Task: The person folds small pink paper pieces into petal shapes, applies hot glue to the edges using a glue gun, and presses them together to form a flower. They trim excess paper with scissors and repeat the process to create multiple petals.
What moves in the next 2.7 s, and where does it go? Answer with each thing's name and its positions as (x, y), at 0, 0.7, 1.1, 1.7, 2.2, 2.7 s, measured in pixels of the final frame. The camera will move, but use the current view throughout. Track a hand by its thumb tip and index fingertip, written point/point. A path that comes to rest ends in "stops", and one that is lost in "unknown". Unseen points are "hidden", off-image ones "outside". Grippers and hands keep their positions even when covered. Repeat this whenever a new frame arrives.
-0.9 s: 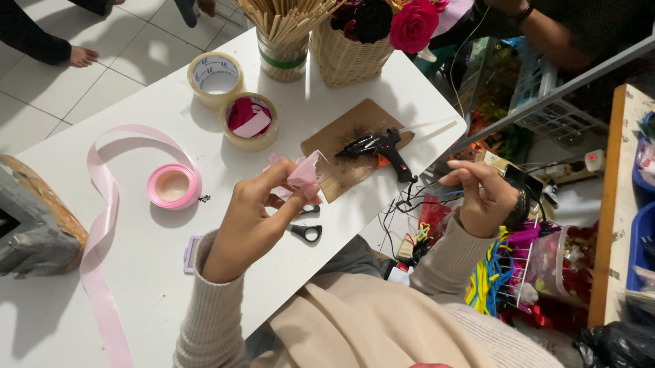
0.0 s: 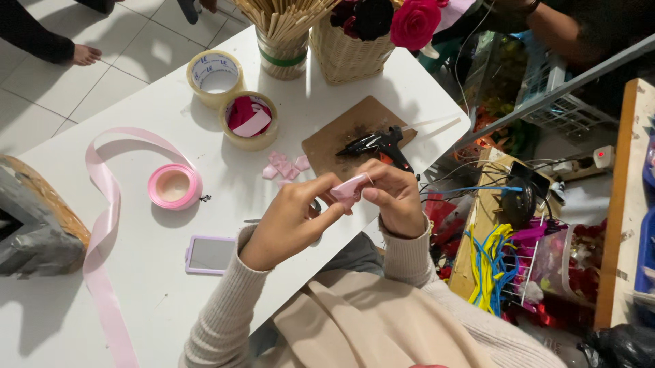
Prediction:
left hand: (349, 209)/(349, 205) (347, 204)/(346, 198) (347, 208)/(348, 199) (353, 211)/(348, 200) (348, 206)/(345, 202) (336, 189)/(336, 190)
right hand: (365, 190)/(359, 184) (354, 182)/(357, 176) (355, 187)/(356, 190) (354, 188)/(350, 193) (360, 200)/(356, 181) (351, 183)/(350, 182)

